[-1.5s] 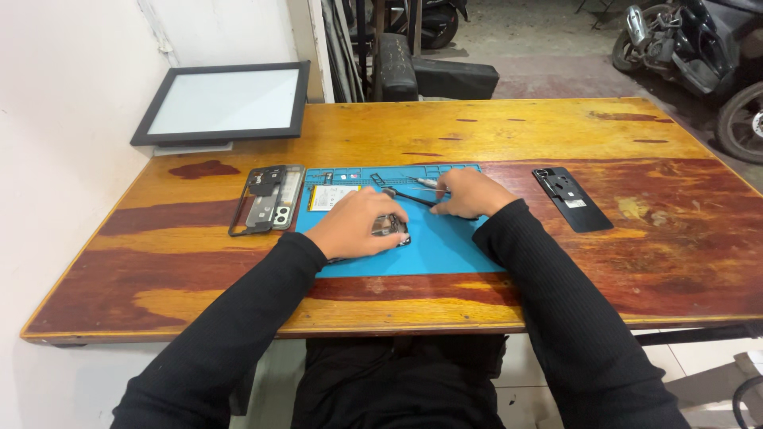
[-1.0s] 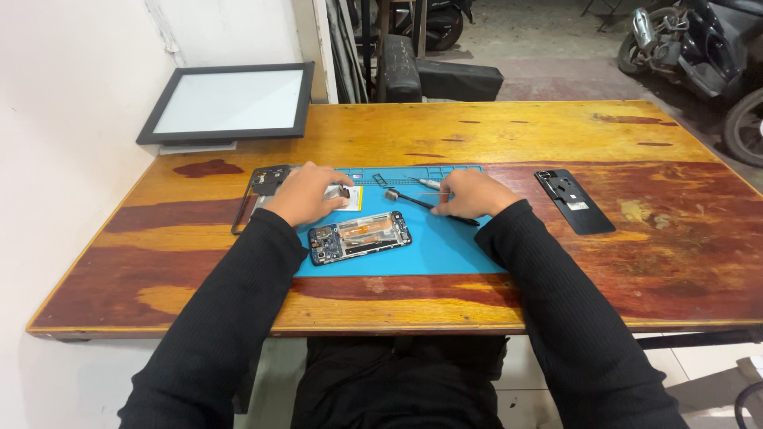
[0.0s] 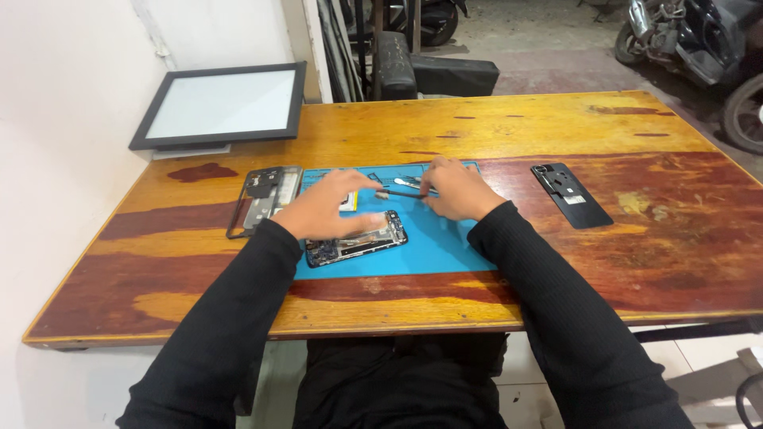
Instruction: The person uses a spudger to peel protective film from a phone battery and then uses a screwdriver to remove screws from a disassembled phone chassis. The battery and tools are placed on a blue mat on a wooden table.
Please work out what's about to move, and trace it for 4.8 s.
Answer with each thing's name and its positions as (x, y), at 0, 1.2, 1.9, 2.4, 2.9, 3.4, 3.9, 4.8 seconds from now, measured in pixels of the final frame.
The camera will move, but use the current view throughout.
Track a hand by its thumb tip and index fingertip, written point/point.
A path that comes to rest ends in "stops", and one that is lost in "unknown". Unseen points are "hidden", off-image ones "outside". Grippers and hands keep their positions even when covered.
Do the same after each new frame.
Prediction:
black cleaning brush: (420, 197) (427, 209) (441, 215) (443, 218) (439, 218) (440, 218) (444, 218) (448, 219)
left hand: (376, 225)/(375, 191) (389, 240)/(365, 208) (391, 241)/(369, 205) stops
right hand: (430, 205)/(429, 197) (428, 211)/(414, 208) (439, 219)/(425, 215) (437, 222)/(428, 216) (431, 223)/(421, 216) (432, 225)/(425, 218) (440, 223)/(433, 218) (437, 225)/(437, 220)

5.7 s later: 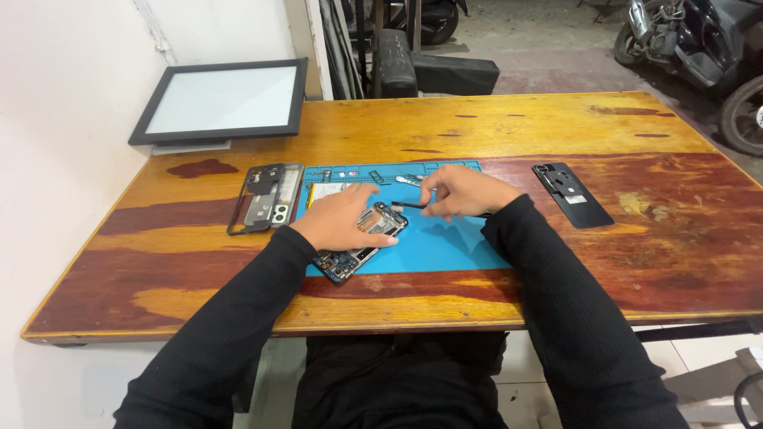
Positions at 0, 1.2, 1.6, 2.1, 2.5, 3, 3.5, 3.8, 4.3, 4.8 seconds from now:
black cleaning brush: (439, 210) (426, 205) (423, 207) (427, 211) (423, 209) (432, 208) (430, 210) (432, 209) (430, 207) (444, 198)
left hand: (391, 245)/(373, 191) (393, 243)/(365, 226) (392, 244)/(377, 211) (393, 245)/(371, 218) (389, 258)/(373, 214) (387, 260)/(373, 212) (384, 261)/(373, 210) (386, 260)/(375, 212) (385, 258)/(374, 211) (379, 256)/(396, 218)
right hand: (424, 216)/(429, 210) (417, 210)/(411, 201) (415, 211)/(408, 203) (415, 213)/(412, 206) (412, 212)/(411, 206) (418, 211)/(420, 207) (419, 215)/(422, 212) (425, 214)/(425, 210) (423, 212)/(427, 209) (431, 193)/(449, 206)

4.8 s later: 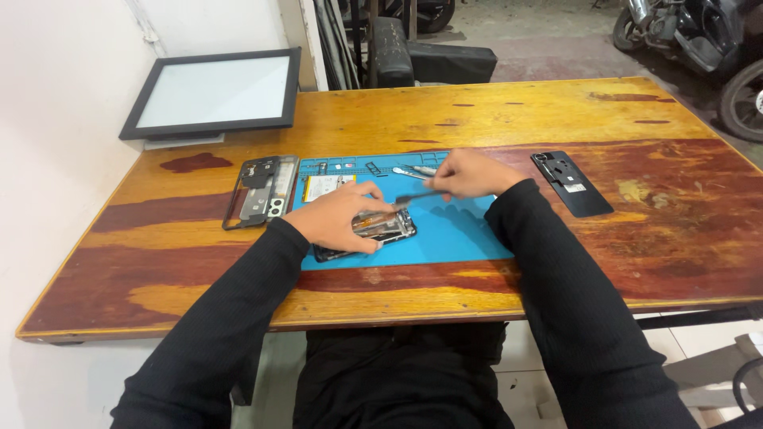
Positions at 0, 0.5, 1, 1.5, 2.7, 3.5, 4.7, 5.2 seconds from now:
black cleaning brush: (441, 191) (443, 198) (441, 197) (440, 203) (438, 196) (454, 204) (442, 212) (434, 215)
left hand: (376, 250)/(392, 211) (380, 252)/(392, 215) (387, 254)/(393, 215) (387, 254)/(394, 218) (384, 256)/(389, 209) (384, 256)/(395, 216) (386, 250)/(394, 214) (382, 230)/(392, 213)
right hand: (428, 186)/(446, 199) (435, 196)/(444, 200) (433, 192)/(444, 198) (433, 199)/(446, 203) (429, 195)/(437, 197) (443, 202)/(459, 207) (430, 207)/(446, 211) (426, 208)/(441, 211)

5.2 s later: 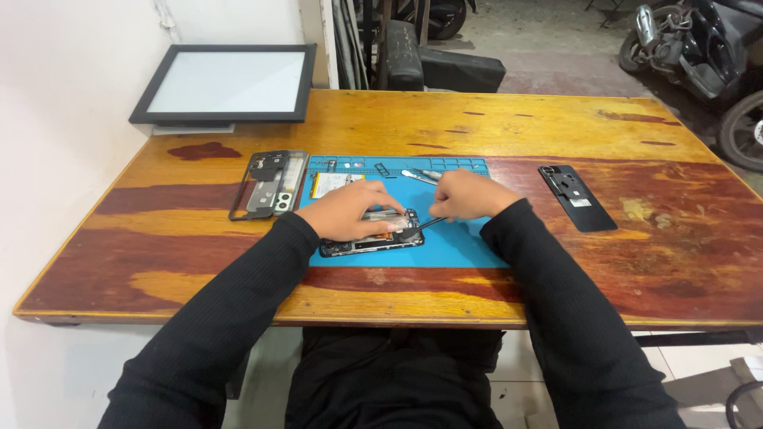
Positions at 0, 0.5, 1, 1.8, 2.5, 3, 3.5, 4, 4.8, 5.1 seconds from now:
black cleaning brush: (441, 219) (437, 216) (432, 221) (423, 217) (433, 216) (434, 217) (421, 221) (448, 202) (450, 197) (450, 195)
left hand: (391, 231)/(401, 214) (394, 226)/(402, 214) (393, 225)/(401, 213) (389, 228)/(392, 215) (388, 223)/(393, 214) (388, 226)/(393, 215) (391, 225)/(392, 215) (392, 235)/(397, 225) (391, 247)/(396, 233) (393, 245)/(398, 231)
right hand: (435, 211)/(448, 215) (430, 210)/(443, 215) (421, 217)/(435, 220) (420, 208)/(435, 211) (424, 207)/(438, 212) (425, 209)/(442, 215) (411, 215)/(431, 220) (443, 195)/(456, 198) (443, 193)/(450, 188) (446, 188)/(443, 181)

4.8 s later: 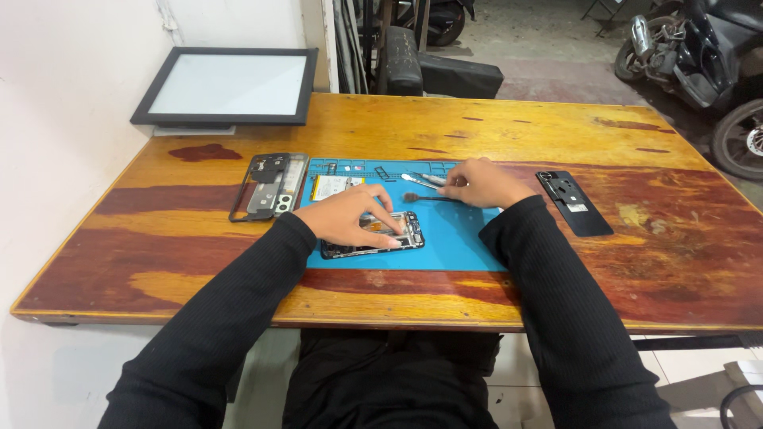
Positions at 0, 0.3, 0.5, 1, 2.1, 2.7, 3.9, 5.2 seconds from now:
opened phone chassis: (372, 236) (372, 235) (373, 235) (374, 237) (364, 228) (353, 235) (358, 235) (371, 244)
black cleaning brush: (451, 200) (430, 194) stops
silver precision screwdriver: (436, 179) (436, 179) (445, 164) hidden (470, 105) (429, 181) stops
flat metal spudger: (428, 184) (428, 184) (428, 184) (455, 140) hidden hidden (400, 189) (400, 202)
left hand: (392, 250)/(397, 235) (394, 247)/(399, 234) (393, 249)/(399, 234) (386, 258)/(394, 246) (380, 249)/(385, 235) (369, 255)/(375, 243) (375, 255)/(379, 242) (398, 248)/(385, 211)
right hand: (443, 196)/(450, 191) (446, 192)/(444, 185) (441, 194)/(444, 181) (459, 165)/(466, 157) (478, 112)/(486, 109) (439, 185)/(442, 178) (431, 203)/(437, 206) (423, 212)/(422, 209)

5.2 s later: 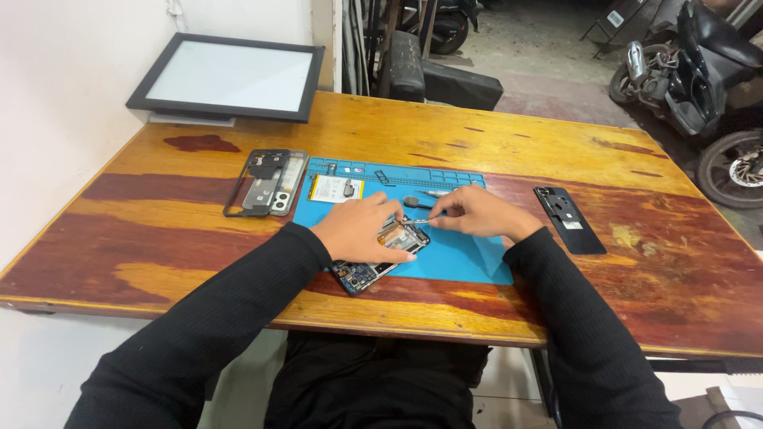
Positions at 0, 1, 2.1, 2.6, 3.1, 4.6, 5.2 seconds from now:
black cleaning brush: (444, 211) (444, 211) (444, 211) (444, 211) (444, 211) (462, 201) (463, 230)
flat metal spudger: (426, 222) (429, 222) (432, 221) (429, 222) (430, 223) hidden (445, 215)
right hand: (434, 227)/(432, 224) (437, 226)/(442, 225) (434, 227)/(437, 223) (433, 226)/(441, 228) (433, 225)/(441, 233) (457, 206)/(463, 211) (435, 223)/(454, 239)

